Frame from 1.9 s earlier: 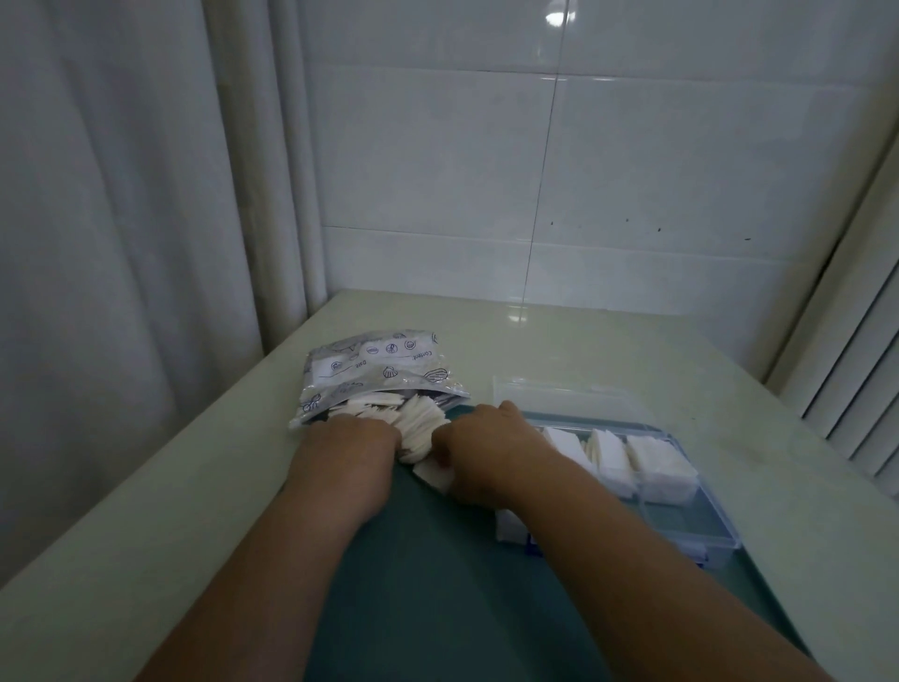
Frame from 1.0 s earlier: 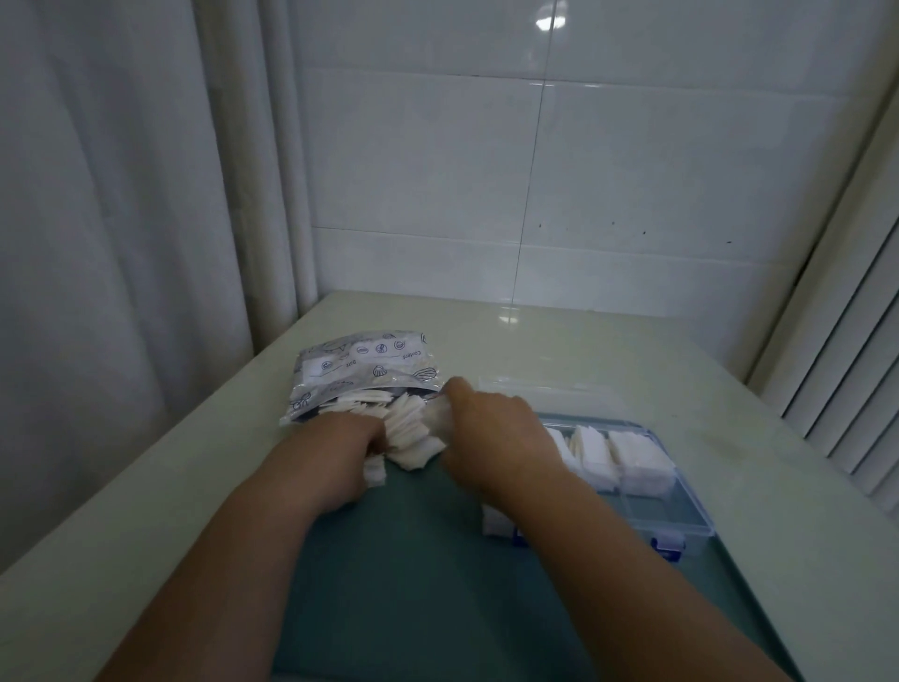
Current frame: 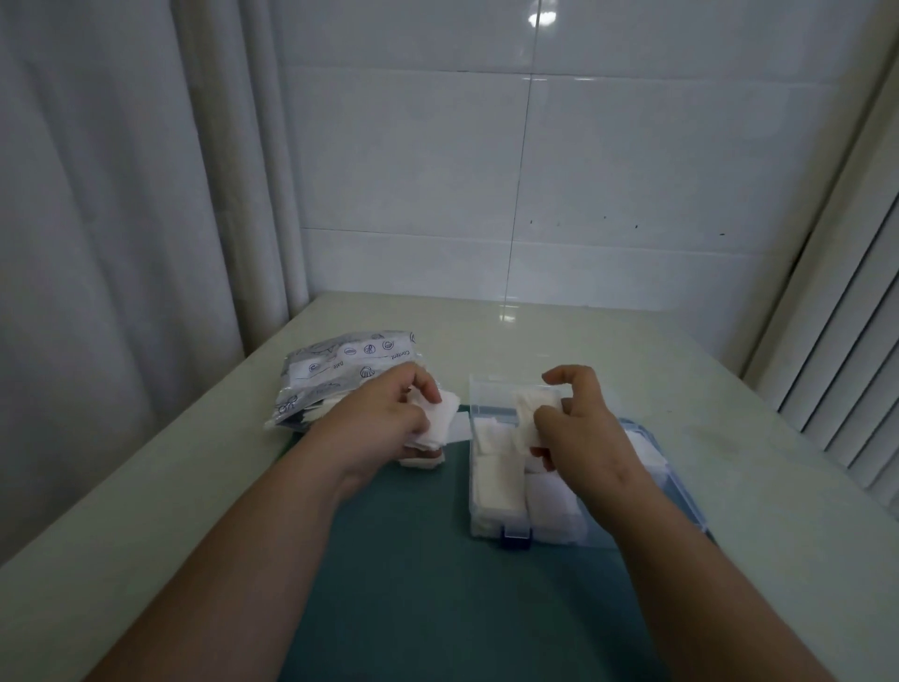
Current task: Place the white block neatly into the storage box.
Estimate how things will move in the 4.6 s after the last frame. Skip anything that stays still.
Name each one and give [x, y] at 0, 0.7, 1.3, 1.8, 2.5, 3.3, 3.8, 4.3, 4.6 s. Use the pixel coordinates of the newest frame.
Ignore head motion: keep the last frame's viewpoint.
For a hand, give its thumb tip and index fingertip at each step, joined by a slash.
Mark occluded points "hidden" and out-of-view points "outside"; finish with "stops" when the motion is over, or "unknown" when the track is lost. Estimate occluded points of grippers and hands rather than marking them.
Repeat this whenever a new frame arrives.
stack of white cotton pads: [434, 419] [498, 421] [500, 410] [502, 405] [508, 415] [516, 402] [512, 399] [507, 401] [507, 405]
left hand: [418, 429]/[440, 410] [488, 394]/[491, 419] [470, 410]/[493, 401] [491, 422]/[488, 401] [487, 419]/[477, 387] [476, 411]/[485, 405] [478, 406]/[502, 400] [468, 403]/[476, 397] [477, 407]/[481, 400]
right hand: [538, 414]/[540, 373] [525, 407]/[516, 405] [525, 406]/[536, 391] [511, 408]/[524, 403] [504, 421]/[518, 403] [523, 406]/[526, 396] [522, 407]/[531, 390] [523, 401]/[536, 386] [518, 410]/[525, 395]

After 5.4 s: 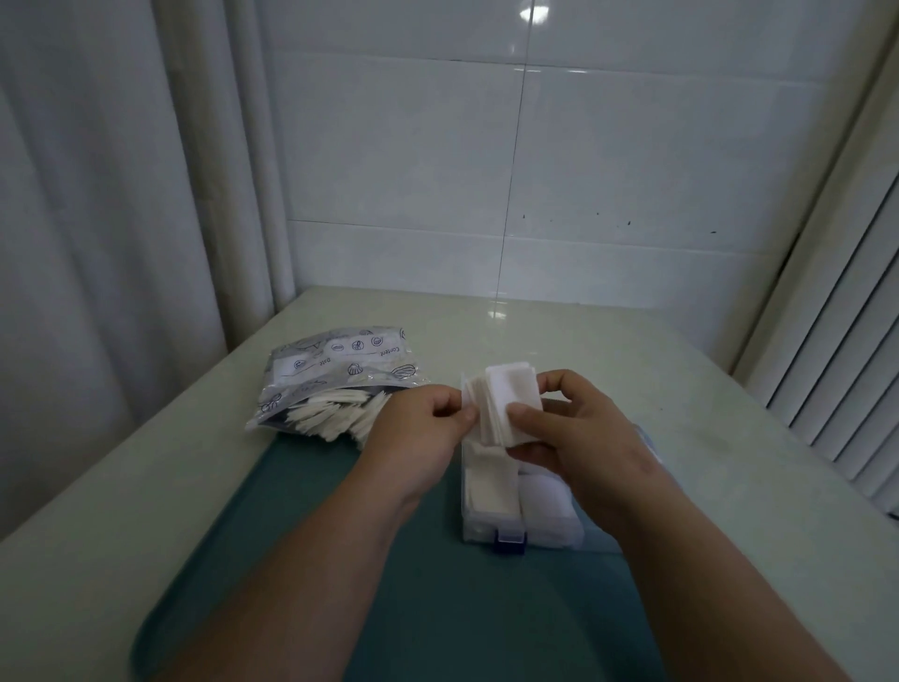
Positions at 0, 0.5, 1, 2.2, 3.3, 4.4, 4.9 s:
stack of white cotton pads: [503, 405] [485, 417] [490, 443] [504, 418] [628, 486] [608, 506] [606, 505]
left hand: [472, 407]/[481, 423] [431, 353]/[461, 378] [464, 398]/[483, 411] [487, 372]/[487, 379] [584, 460]/[590, 455] [591, 503]/[573, 478] [595, 506]/[566, 475]
right hand: [510, 407]/[516, 393] [488, 421]/[491, 395] [495, 443]/[500, 416] [512, 406]/[527, 395] [606, 466]/[612, 463] [611, 515]/[612, 483] [612, 510]/[616, 482]

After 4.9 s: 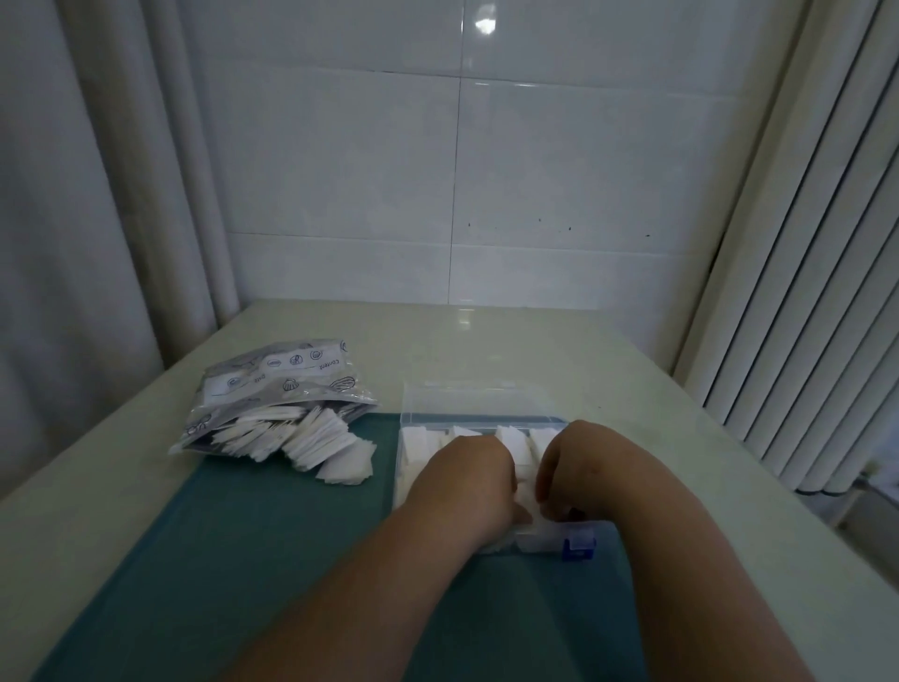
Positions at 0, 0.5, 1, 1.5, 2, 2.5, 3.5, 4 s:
stack of white cotton pads: [531, 506] [532, 525] stops
stack of white cotton pads: [317, 437] [317, 437] [334, 435] [336, 432] [338, 417] [368, 411] [412, 445] [419, 458]
left hand: [527, 508]/[503, 478] [435, 421]/[431, 417] [339, 453]/[321, 425] [316, 443]/[311, 417] [330, 425]/[320, 424] [364, 429]/[361, 413] [360, 387]/[384, 395] [383, 419]/[405, 428]
right hand: [544, 510]/[551, 481] [496, 469]/[483, 464] [439, 456]/[430, 444] [435, 455]/[430, 441] [435, 448]/[430, 438] [440, 431]/[428, 412] [430, 446]/[435, 407] [417, 455]/[415, 430]

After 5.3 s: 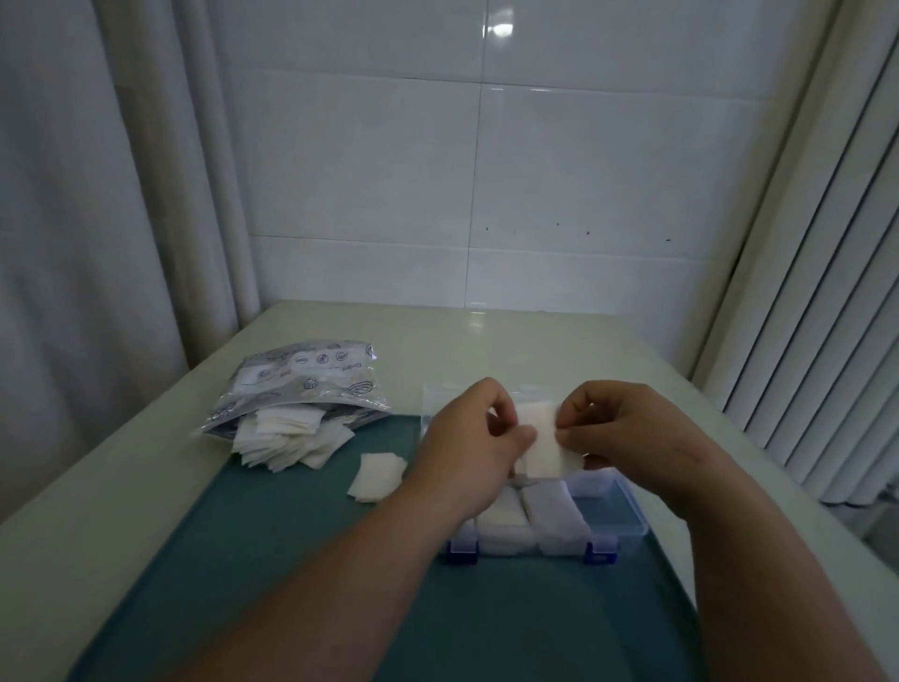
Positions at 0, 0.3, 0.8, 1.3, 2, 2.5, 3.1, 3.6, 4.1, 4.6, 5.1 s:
stack of white cotton pads: [542, 440] [597, 475] [601, 493] [606, 511] [609, 516] hidden hidden hidden hidden hidden hidden
bunch of white cotton pads: [288, 420] [288, 420] [288, 420] [288, 420] [288, 420] [288, 420] [302, 428] [323, 416] [346, 404] [373, 458] [374, 464]
left hand: [531, 423]/[514, 426] [580, 451]/[579, 452] [585, 480]/[583, 465] [605, 505]/[585, 488] [526, 437]/[536, 428] [395, 428]/[400, 422] [351, 440]/[325, 424] [302, 452]/[304, 447] [319, 387]/[326, 393] [365, 441]/[367, 445] [366, 495]/[384, 460]
right hand: [562, 437]/[558, 434] [596, 461]/[598, 448] [605, 485]/[602, 471] [616, 508]/[609, 486] [579, 452]/[569, 445] [502, 437]/[490, 433] [482, 441]/[479, 440] [476, 441]/[474, 439] stops

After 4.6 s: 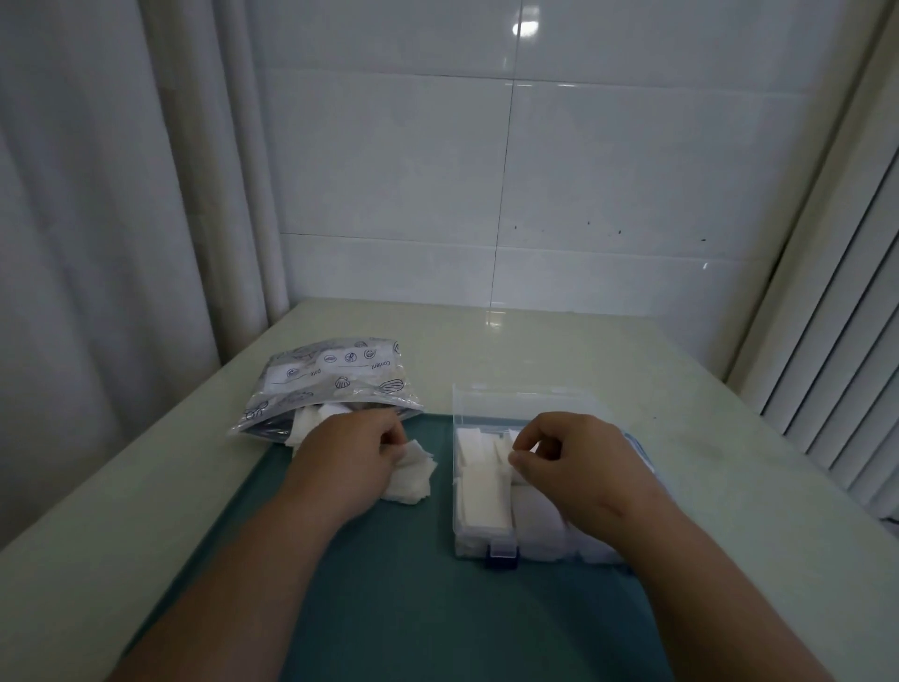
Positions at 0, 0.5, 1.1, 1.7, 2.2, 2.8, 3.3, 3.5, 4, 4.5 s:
bunch of white cotton pads: [407, 457] [408, 463] [414, 468] [417, 468] [418, 466] [418, 467] [423, 466] [425, 463] [407, 424] [419, 458]
thin pile of white cotton pads: [409, 484] [409, 484] [409, 484] [409, 484] [409, 484] [409, 484] [409, 484] [409, 484] [409, 484] [431, 483]
left hand: [400, 439]/[401, 444] [400, 494]/[417, 459] [405, 482]/[419, 455] [410, 482]/[420, 453] [410, 479]/[421, 458] [412, 479]/[421, 455] [401, 470]/[418, 455] [403, 470]/[417, 457] [390, 409]/[400, 403] [411, 456]/[399, 435]

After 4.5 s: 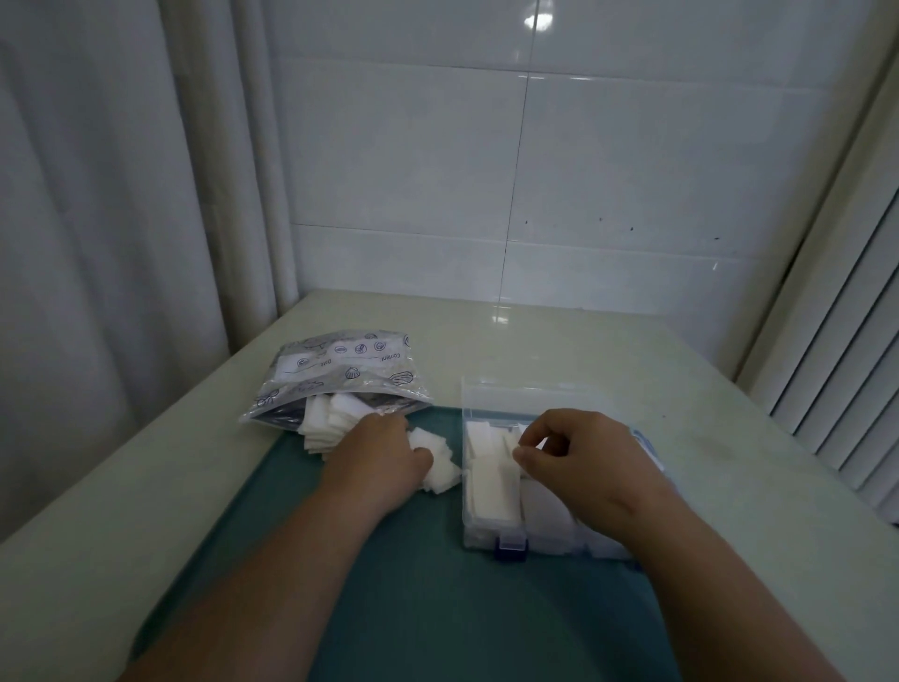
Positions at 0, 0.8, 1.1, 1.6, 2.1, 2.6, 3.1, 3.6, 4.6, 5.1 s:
bunch of white cotton pads: [427, 450] [419, 407] [467, 423] [479, 442] [471, 427] [495, 436] [506, 415] [498, 425] [479, 429] [478, 449]
thin pile of white cotton pads: [440, 474] [441, 423] [478, 439] [486, 445] hidden hidden hidden hidden hidden hidden
left hand: [420, 448]/[408, 426] [425, 404]/[411, 374] [477, 427]/[473, 401] [475, 412]/[486, 414] [448, 406]/[452, 404] [463, 409]/[486, 409] [488, 445]/[479, 391] [475, 434]/[468, 410] [447, 356]/[475, 382] [447, 388]/[467, 409]
right hand: [516, 440]/[515, 440] [516, 431]/[515, 432] [495, 412]/[499, 407] [506, 421]/[505, 426] [551, 383]/[545, 387] [509, 421]/[522, 402] [530, 405]/[535, 389] [512, 421]/[509, 399] [484, 435]/[483, 415] [485, 457]/[498, 425]

